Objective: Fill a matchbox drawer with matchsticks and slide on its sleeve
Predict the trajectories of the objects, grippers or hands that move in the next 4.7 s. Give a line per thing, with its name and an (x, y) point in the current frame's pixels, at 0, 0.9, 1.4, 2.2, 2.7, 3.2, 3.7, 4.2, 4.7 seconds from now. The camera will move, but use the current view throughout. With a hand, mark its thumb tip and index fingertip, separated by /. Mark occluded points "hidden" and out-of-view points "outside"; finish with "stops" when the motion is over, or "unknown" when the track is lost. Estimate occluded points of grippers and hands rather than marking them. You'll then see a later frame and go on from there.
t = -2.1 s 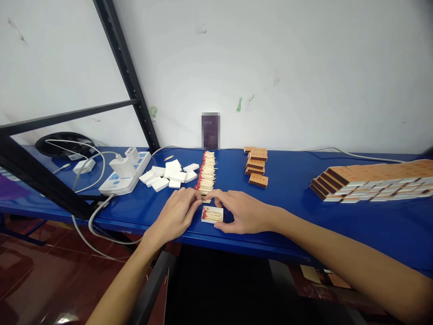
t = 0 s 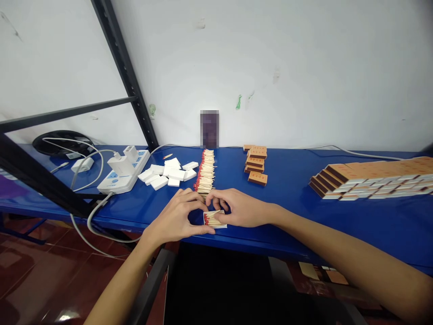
white matchbox drawer: (215, 219) (215, 219) (217, 213) (211, 212) stops
left hand: (215, 234)/(208, 216) (215, 232)/(207, 215) (197, 207)/(199, 206) (209, 208)/(206, 212) (190, 191)/(187, 197) (196, 196)/(197, 194) (195, 195)/(196, 195) (195, 196)/(196, 196) (199, 209)/(200, 210)
right hand: (219, 218)/(209, 211) (215, 213)/(209, 209) (219, 222)/(207, 203) (212, 222)/(205, 203) (215, 196)/(213, 197) (215, 196)/(213, 198) (214, 195)/(214, 198) (221, 207)/(221, 209) (222, 208)/(226, 209)

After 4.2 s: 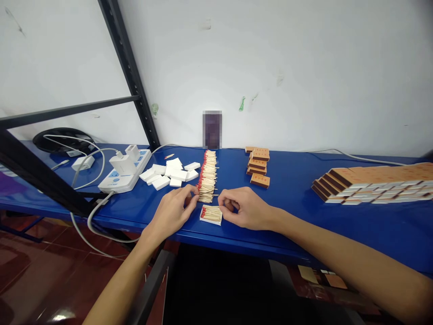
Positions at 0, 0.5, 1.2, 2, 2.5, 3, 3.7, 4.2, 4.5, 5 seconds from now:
left hand: (197, 197)/(198, 196) (202, 210)/(203, 211) (197, 200)/(201, 200) (197, 201)/(198, 201) (197, 198)/(198, 202) (205, 211)/(204, 214) (199, 204)/(199, 204) (197, 197)/(197, 201) (203, 209)/(201, 212) (197, 197)/(197, 201)
right hand: (224, 209)/(225, 211) (225, 209)/(229, 211) (218, 196)/(220, 198) (221, 209)/(223, 212) (221, 213)/(227, 215) (217, 228)/(212, 207) (214, 223)/(212, 212) (218, 217)/(210, 214) (219, 216)/(214, 208) (217, 219)/(212, 211)

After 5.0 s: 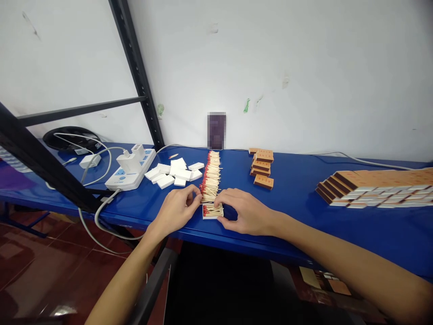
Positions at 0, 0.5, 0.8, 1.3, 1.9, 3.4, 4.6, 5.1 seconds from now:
right hand: (220, 218)/(216, 210) (220, 216)/(213, 215) (222, 220)/(218, 206) (218, 204)/(217, 203) (220, 215)/(219, 208) (226, 225)/(215, 209) (218, 221)/(214, 211) (220, 215)/(213, 211)

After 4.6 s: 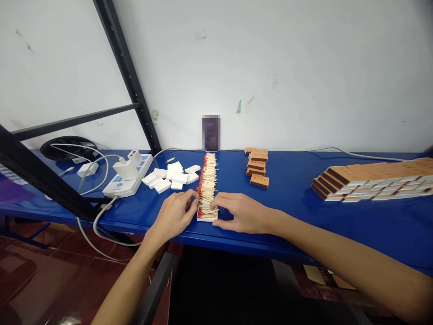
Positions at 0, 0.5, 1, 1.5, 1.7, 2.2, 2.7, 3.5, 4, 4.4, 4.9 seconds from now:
white matchbox drawer: (208, 214) (209, 212) (219, 213) (214, 215) (210, 215) (208, 216) (214, 216) (209, 213) (219, 216) (209, 216) (218, 217)
left hand: (198, 200)/(198, 203) (196, 204)/(197, 205) (200, 205)/(200, 208) (205, 209)/(205, 212) (206, 210)/(204, 214) (196, 202)/(197, 202) (197, 203)/(196, 206) (200, 201)/(202, 204) (203, 207)/(200, 212) (208, 215)/(206, 217) (201, 205)/(201, 207)
right hand: (215, 223)/(211, 213) (217, 217)/(210, 213) (226, 219)/(217, 207) (221, 225)/(211, 203) (216, 225)/(211, 212) (216, 223)/(212, 217) (221, 225)/(218, 214) (216, 223)/(208, 208) (227, 226)/(219, 213) (213, 228)/(206, 203) (226, 226)/(213, 212)

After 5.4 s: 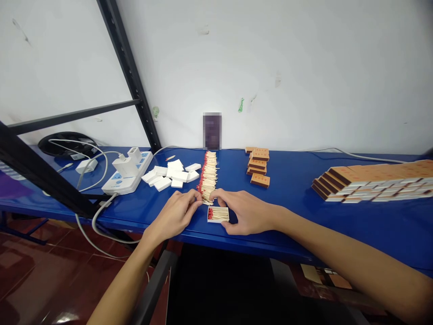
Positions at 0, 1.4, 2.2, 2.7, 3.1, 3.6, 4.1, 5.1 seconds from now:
white matchbox drawer: (218, 215) (217, 212) (214, 211) (211, 211) (216, 212) (213, 212) stops
orange matchbox sleeve: (260, 181) (260, 181) (260, 181) (260, 181) (260, 181) (260, 181) (260, 181) (234, 195)
left hand: (202, 200)/(201, 206) (202, 200)/(201, 206) (201, 201)/(200, 205) (205, 205)/(204, 208) (201, 203)/(200, 203) (206, 206)/(204, 209) (203, 213)/(203, 204) (211, 220)/(209, 208)
right hand: (225, 224)/(208, 202) (222, 222)/(203, 193) (220, 220)/(204, 189) (216, 222)/(202, 189) (221, 223)/(204, 191) (217, 221)/(203, 191) (215, 224)/(203, 199) (243, 205)/(234, 197)

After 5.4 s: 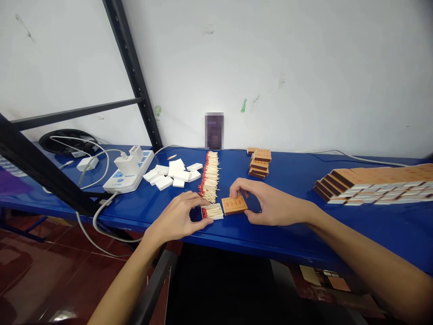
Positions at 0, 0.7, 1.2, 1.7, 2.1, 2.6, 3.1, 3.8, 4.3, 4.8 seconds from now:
orange matchbox sleeve: (234, 205) (227, 208) (232, 210) (231, 210) (230, 212) (220, 215) (215, 217) (307, 195) (311, 190) (321, 187)
left hand: (212, 220)/(211, 206) (212, 221)/(212, 207) (212, 219)/(210, 204) (212, 217)/(210, 206) (214, 225)/(213, 209) (216, 231)/(216, 205) (215, 234)/(216, 202) unknown
right hand: (248, 212)/(235, 201) (242, 214)/(228, 207) (248, 219)/(232, 207) (243, 219)/(230, 207) (242, 220)/(230, 206) (227, 227)/(220, 211) (220, 231)/(217, 215) (306, 205)/(304, 195) (300, 203)/(303, 188) (259, 171)/(255, 161)

